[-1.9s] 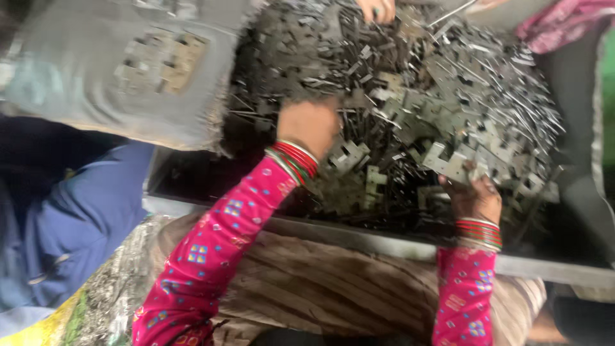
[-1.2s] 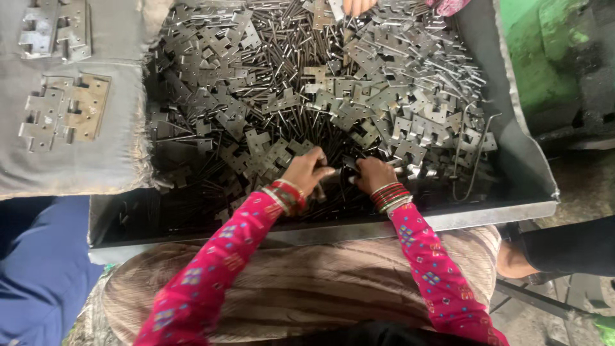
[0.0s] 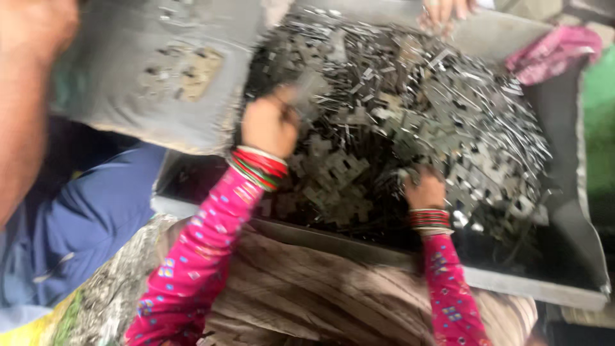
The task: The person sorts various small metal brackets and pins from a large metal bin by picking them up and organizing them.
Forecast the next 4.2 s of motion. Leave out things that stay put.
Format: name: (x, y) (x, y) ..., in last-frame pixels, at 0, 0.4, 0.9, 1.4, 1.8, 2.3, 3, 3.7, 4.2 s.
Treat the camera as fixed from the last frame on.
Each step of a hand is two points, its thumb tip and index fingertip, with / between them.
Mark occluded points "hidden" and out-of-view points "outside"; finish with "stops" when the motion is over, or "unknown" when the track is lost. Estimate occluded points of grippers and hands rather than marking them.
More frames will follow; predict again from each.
notched steel hinge plate: (304, 91) (135, 60) (167, 69) (167, 69) (167, 69) (167, 69) hidden hidden hidden
notched steel hinge plate: hidden (431, 163) (471, 192) (401, 199) (436, 199) (386, 194) (307, 85) (199, 73) hidden
notched steel hinge plate: hidden hidden hidden (327, 168) (369, 165) (381, 190) (302, 87) (191, 73) hidden
notched steel hinge plate: hidden hidden hidden hidden hidden hidden (462, 193) (487, 191) (446, 202)
left hand: (287, 114)/(294, 96) (131, 75)/(123, 62) (357, 156)/(353, 154) (331, 188)/(329, 192) (360, 160)/(363, 159) (388, 206)/(383, 186) (289, 113)/(290, 100) (348, 164)/(348, 167) (356, 198)/(357, 189)
right hand: (405, 173)/(415, 162) (412, 179)/(421, 162) (502, 192)/(490, 195) (388, 204)/(403, 206) (416, 201)/(425, 201) (399, 187)/(386, 186) (449, 212)/(445, 199) (525, 202)/(511, 187) (450, 201)/(443, 195)

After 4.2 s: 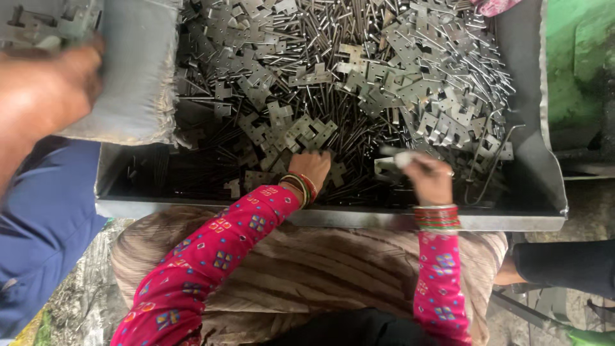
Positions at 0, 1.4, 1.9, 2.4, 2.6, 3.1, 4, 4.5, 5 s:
notched steel hinge plate: (408, 160) (450, 163) (362, 165) (360, 135) (304, 80) (61, 44) hidden hidden hidden
notched steel hinge plate: (322, 159) (344, 107) (355, 165) (355, 137) (298, 82) hidden hidden hidden hidden
notched steel hinge plate: hidden hidden hidden hidden (423, 152) (418, 156) (371, 173) (443, 173) (366, 151)
notched steel hinge plate: hidden hidden hidden hidden hidden hidden (316, 148) (361, 131) (353, 134)
left hand: (321, 167)/(321, 159) (333, 112)/(336, 96) (361, 180)/(353, 149) (342, 145)/(347, 126) (285, 103)/(288, 92) (94, 36)/(72, 15) (319, 160)/(317, 155) (336, 93)/(353, 114) (342, 153)/(343, 141)
right hand: (412, 158)/(405, 153) (429, 163)/(432, 157) (388, 160)/(378, 151) (399, 171)/(404, 154) (414, 158)/(422, 153) (425, 163)/(430, 164) (374, 187)/(378, 172) (460, 155)/(449, 153) (363, 163)/(363, 146)

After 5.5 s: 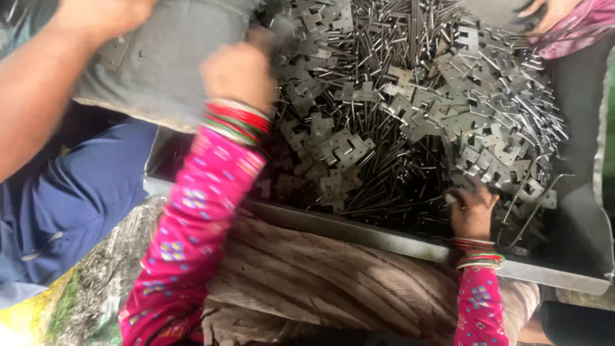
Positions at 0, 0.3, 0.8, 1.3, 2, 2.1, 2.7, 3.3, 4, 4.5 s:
notched steel hinge plate: (277, 31) (157, 31) (149, 47) (149, 47) (149, 47) (149, 47) hidden hidden hidden hidden
notched steel hinge plate: (271, 34) (220, 38) (138, 44) (138, 44) (138, 44) (138, 44) hidden hidden hidden hidden
notched steel hinge plate: (463, 185) (454, 190) (512, 211) (402, 168) (467, 203) (452, 206) (350, 86) (155, 43) stops
notched steel hinge plate: hidden hidden hidden (354, 139) (376, 111) (381, 109) (344, 87) (144, 43) hidden hidden
notched steel hinge plate: hidden hidden hidden hidden hidden hidden hidden (468, 209) (442, 196) (451, 195)
notched steel hinge plate: hidden hidden hidden hidden hidden hidden hidden hidden (346, 152) (385, 109)
left hand: (254, 70)/(245, 66) (152, 46)/(138, 26) (350, 173)/(348, 175) (358, 152)/(359, 135) (378, 108)/(380, 99) (380, 116)/(380, 101) (319, 101)/(321, 92) (231, 48)/(213, 13) (335, 146)/(333, 149) (359, 86)/(380, 99)
right hand: (450, 199)/(450, 191) (465, 189)/(468, 184) (566, 221)/(521, 188) (387, 167)/(403, 165) (492, 184)/(479, 179) (467, 184)/(457, 178) (455, 194)/(474, 192) (453, 212)/(463, 204) (431, 192)/(425, 198) (431, 193)/(435, 185)

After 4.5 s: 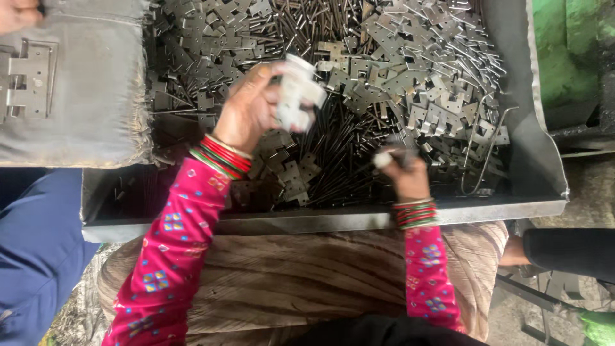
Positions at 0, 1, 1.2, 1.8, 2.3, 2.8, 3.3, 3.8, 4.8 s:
notched steel hinge plate: (402, 159) (116, 27) (49, 53) (63, 63) hidden hidden hidden hidden hidden
notched steel hinge plate: (298, 93) (103, 29) (37, 55) hidden hidden hidden hidden hidden hidden
notched steel hinge plate: hidden hidden (401, 168) (437, 154) (410, 165) (436, 155) (345, 154) (141, 29) hidden
notched steel hinge plate: hidden hidden hidden hidden (277, 144) (309, 108) (338, 149) (136, 30) hidden
notched steel hinge plate: hidden hidden hidden hidden hidden hidden hidden (397, 178) (430, 163)
left hand: (263, 76)/(291, 84) (111, 60)/(103, 54) (29, 53)/(23, 47) (305, 181)/(303, 179) (300, 171)/(302, 171) (300, 117)/(304, 103) (333, 162)/(330, 145) (137, 78)/(125, 54) (301, 172)/(300, 176)
right hand: (380, 162)/(383, 153) (391, 190)/(390, 180) (394, 178)/(391, 170) (466, 151)/(450, 145) (406, 166)/(400, 162) (414, 161)/(415, 152) (362, 158)/(353, 146) (390, 186)/(393, 178) (424, 156)/(414, 150)

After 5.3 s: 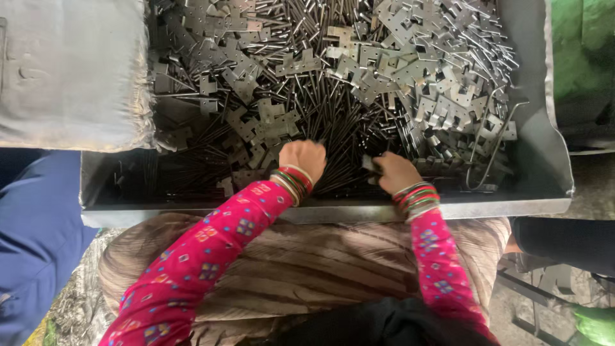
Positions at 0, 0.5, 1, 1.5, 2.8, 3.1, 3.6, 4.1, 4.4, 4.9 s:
notched steel hinge plate: (371, 165) (418, 162) (278, 79) hidden hidden hidden hidden hidden hidden hidden
notched steel hinge plate: (307, 144) (330, 106) (274, 80) hidden hidden hidden hidden hidden hidden hidden
notched steel hinge plate: hidden hidden hidden (407, 169) (401, 127) (406, 157) (323, 74) (29, 26) (25, 45) hidden
notched steel hinge plate: hidden hidden hidden hidden (303, 85) (332, 117) (308, 95) (117, 66) (13, 50) hidden
notched steel hinge plate: hidden hidden hidden hidden hidden hidden hidden (427, 155) (432, 155) (452, 158)
left hand: (318, 157)/(313, 162) (289, 67)/(332, 89) (264, 102)/(255, 101) unknown
right hand: (377, 177)/(377, 167) (420, 142)/(409, 138) (362, 162)/(366, 149) (401, 177)/(401, 162) (386, 130)/(386, 124) (405, 140)/(393, 136) (392, 158)/(405, 155) (417, 164)/(428, 162) (418, 155)/(428, 156) (478, 139)/(453, 138)

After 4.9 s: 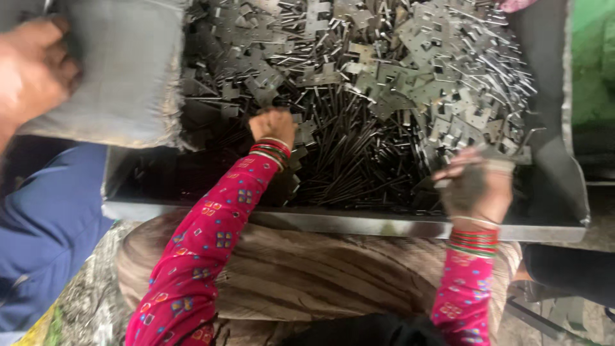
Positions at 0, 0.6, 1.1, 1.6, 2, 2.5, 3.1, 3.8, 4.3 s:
notched steel hinge plate: (471, 178) (376, 143) (406, 167) (260, 44) (102, 46) (86, 59) (86, 59) hidden hidden
notched steel hinge plate: (288, 123) (365, 119) (350, 123) (254, 52) (98, 45) (76, 58) (76, 58) hidden hidden
notched steel hinge plate: hidden hidden hidden hidden (438, 176) (459, 157) (366, 124) (367, 144) (106, 22)
notched steel hinge plate: hidden hidden hidden hidden hidden (291, 119) (354, 99) (354, 152) hidden
left hand: (296, 127)/(285, 125) (348, 113)/(350, 117) (356, 132)/(354, 120) (221, 58)/(230, 44) (115, 50)/(63, 25) (302, 137)/(298, 129) (332, 103)/(326, 93) (347, 158)/(347, 138) (117, 41)/(114, 41)
right hand: (497, 161)/(472, 158) (366, 149)/(376, 144) (412, 157)/(399, 155) (414, 181)/(423, 170) (432, 180)/(434, 171) (457, 152)/(442, 142) (355, 134)/(360, 130) (380, 162)/(378, 150) (423, 160)/(435, 156)

